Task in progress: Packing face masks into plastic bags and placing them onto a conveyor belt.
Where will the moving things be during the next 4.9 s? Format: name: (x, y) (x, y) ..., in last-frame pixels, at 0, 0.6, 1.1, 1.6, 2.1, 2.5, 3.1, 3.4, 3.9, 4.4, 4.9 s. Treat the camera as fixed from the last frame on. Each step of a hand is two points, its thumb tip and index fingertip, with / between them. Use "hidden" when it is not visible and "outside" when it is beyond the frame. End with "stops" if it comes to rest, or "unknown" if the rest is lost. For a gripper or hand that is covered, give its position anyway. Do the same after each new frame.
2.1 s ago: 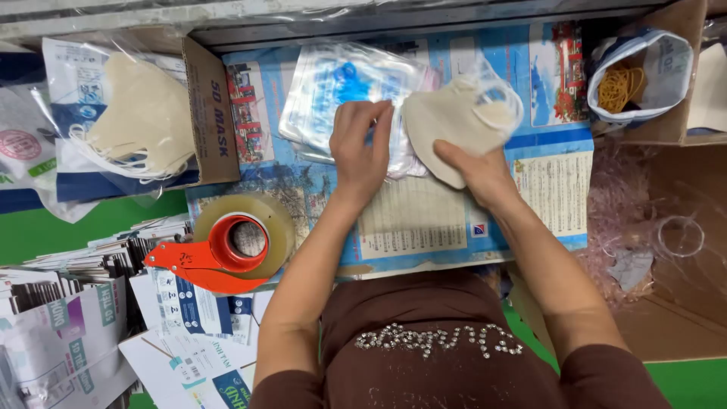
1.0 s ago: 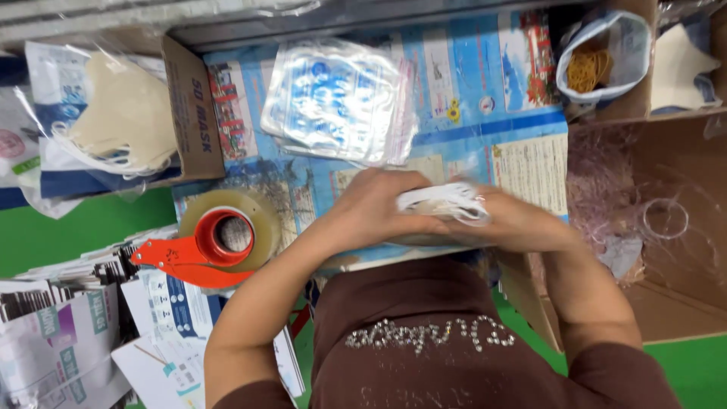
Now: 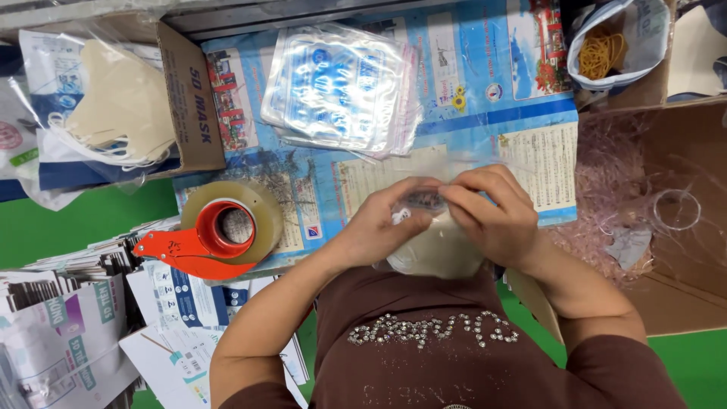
stack of cream face masks: (437, 244) (443, 248) (454, 233) (454, 266) (450, 259) (399, 93) hidden hidden hidden hidden hidden
clear plastic bag: (437, 233) (442, 233) (453, 219) (454, 255) (448, 255) (397, 94) hidden hidden hidden hidden hidden
stack of cream face masks: (117, 105) (117, 105) (117, 105) (117, 105) (117, 105) (117, 105) (117, 105) (132, 124) (128, 120) (295, 171) (513, 164)
crinkled clear plastic bag: (110, 102) (110, 102) (110, 102) (110, 102) (110, 102) (110, 102) (110, 102) (132, 121) (123, 112) (308, 170) (503, 164)
left hand: (429, 220)/(439, 185) (431, 223)/(428, 157) (430, 196)/(450, 179) (425, 217)/(446, 198) (408, 243)/(406, 231) (339, 127)/(333, 116) (396, 192)/(398, 174) (123, 142)/(17, 150) (124, 155)/(21, 130) (249, 225)/(186, 155) (462, 189)/(486, 119)
right hand: (448, 194)/(447, 184) (459, 166)/(462, 150) (633, 209)/(637, 211) (493, 222)/(487, 210) (493, 224)/(494, 211) (540, 142)/(546, 131) (478, 139)/(478, 125) (404, 178)/(397, 170) (362, 219)/(350, 212) (312, 187)/(285, 162) (549, 180)/(554, 168)

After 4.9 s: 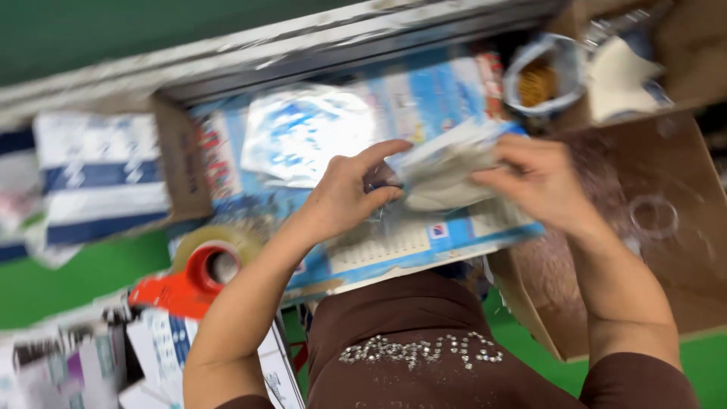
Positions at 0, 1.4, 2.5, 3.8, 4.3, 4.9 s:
stack of cream face masks: (452, 170) (444, 244) (395, 148) (378, 216) (392, 252) (396, 242)
clear plastic bag: (316, 136) (316, 136) (297, 140) (378, 202) (384, 233) (390, 228)
left hand: (399, 199)/(403, 137) (409, 232)/(431, 205) (346, 187)/(346, 177) (370, 209)/(362, 189) (379, 231)/(366, 170) (372, 222)/(378, 185)
right hand: (479, 178)/(481, 167) (434, 219)/(420, 189) (374, 178)/(370, 160) (410, 187)/(425, 133) (380, 186)/(373, 165) (680, 146)/(661, 172)

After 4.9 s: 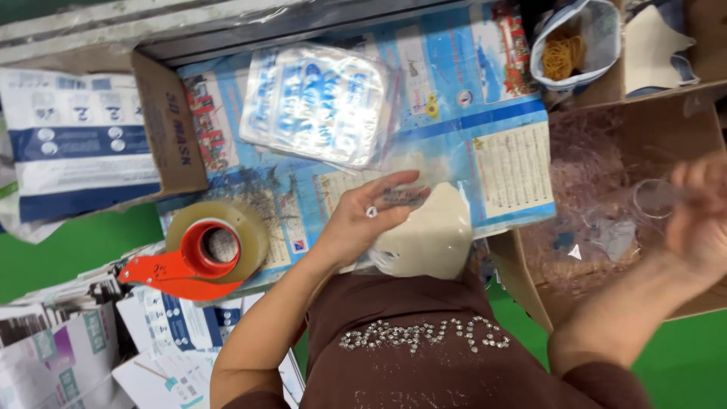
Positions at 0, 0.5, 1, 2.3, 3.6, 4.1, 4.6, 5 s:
stack of cream face masks: (426, 236) (474, 245) (451, 271) outside hidden hidden hidden hidden
clear plastic bag: (423, 222) (474, 231) (450, 267) outside hidden hidden hidden hidden
stack of cream face masks: hidden hidden hidden hidden (386, 189) (405, 230) (428, 90) (428, 113)
left hand: (407, 215)/(415, 175) (451, 204)/(469, 192) (393, 233)/(406, 238) (313, 166)/(313, 154) (394, 233)/(392, 206) (400, 228)/(412, 198) (366, 105)/(357, 89) (350, 108)/(349, 99)
right hand: outside/(712, 199) (542, 223)/(542, 212) (506, 229)/(499, 234) unknown

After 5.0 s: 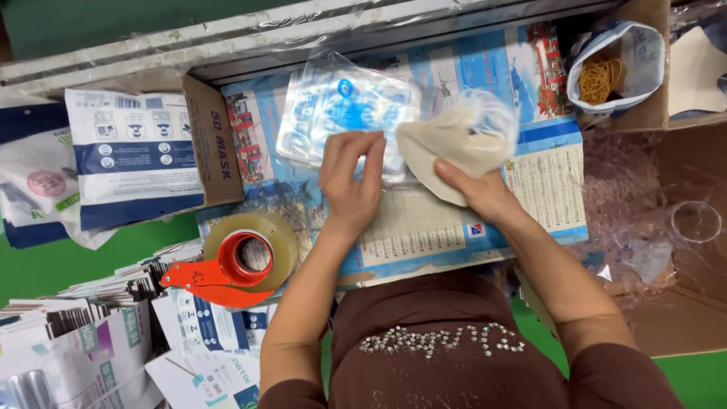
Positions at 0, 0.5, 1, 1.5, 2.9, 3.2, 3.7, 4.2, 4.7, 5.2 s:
stack of cream face masks: (454, 145) (467, 223) (444, 246) (443, 262) (497, 268) (483, 288) (447, 290) (379, 181) outside outside
clear plastic bag: (361, 111) (389, 182) (437, 239) (443, 234) (480, 249) (470, 271) (441, 286) (380, 170) outside outside
left hand: (382, 145)/(381, 138) (421, 232)/(412, 203) (445, 254)/(433, 224) (436, 221)/(434, 214) (439, 221)/(456, 199) (431, 238)/(454, 217) (386, 258)/(399, 265) (359, 170)/(351, 168) (440, 192)/(444, 179) (450, 219)/(454, 214)
right hand: (438, 171)/(440, 145) (441, 223)/(445, 191) (454, 238)/(443, 227) (456, 224)/(461, 215) (591, 225)/(594, 214) (499, 239)/(494, 220) (503, 267)/(484, 258) (523, 163)/(529, 146) (472, 139)/(478, 119) outside

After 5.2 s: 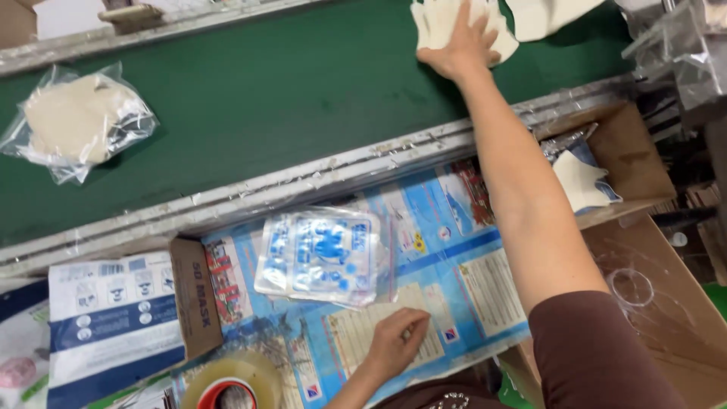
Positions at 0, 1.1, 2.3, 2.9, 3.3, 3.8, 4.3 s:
stack of cream face masks: (460, 27) (398, 311) (404, 348) (405, 324) (399, 227) (400, 250) (393, 288)
clear plastic bag: (332, 256) (332, 256) (332, 256) (332, 256) (332, 256) (319, 234) (340, 280)
left hand: (424, 322)/(426, 316) (370, 339)/(346, 276) (404, 349)/(407, 321) (397, 315)/(401, 291) (351, 241)/(347, 235) (346, 264)/(346, 260) (365, 312)/(345, 271)
right hand: (419, 60)/outside (395, 337)/(389, 308) (402, 335)/(388, 293) (398, 320)/(392, 304) (388, 245)/(386, 232) (395, 266)/(387, 248) (385, 313)/(382, 277)

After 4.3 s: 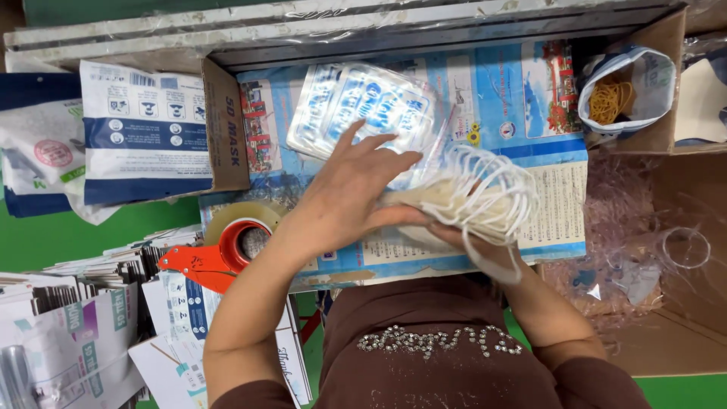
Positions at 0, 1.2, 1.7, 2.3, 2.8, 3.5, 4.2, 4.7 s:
stack of cream face masks: (466, 204) (441, 221) (449, 258) (444, 240) (466, 252) (451, 281) outside outside
clear plastic bag: (409, 182) (446, 207) (447, 243) (439, 228) (465, 237) (449, 278) outside outside
left hand: (424, 225)/(411, 169) (432, 227)/(425, 208) (440, 227)/(436, 173) (424, 224)/(435, 195) (450, 217)/(469, 202) (391, 244)/(403, 249) (272, 49)/(243, 40) (490, 212)/(495, 206)
right hand: (436, 223)/(444, 183) (476, 208)/(507, 151) (455, 192)/(458, 171) outside (596, 228)/(599, 220) (520, 245)/(513, 240) (534, 154)/(536, 140) (509, 161)/(509, 153)

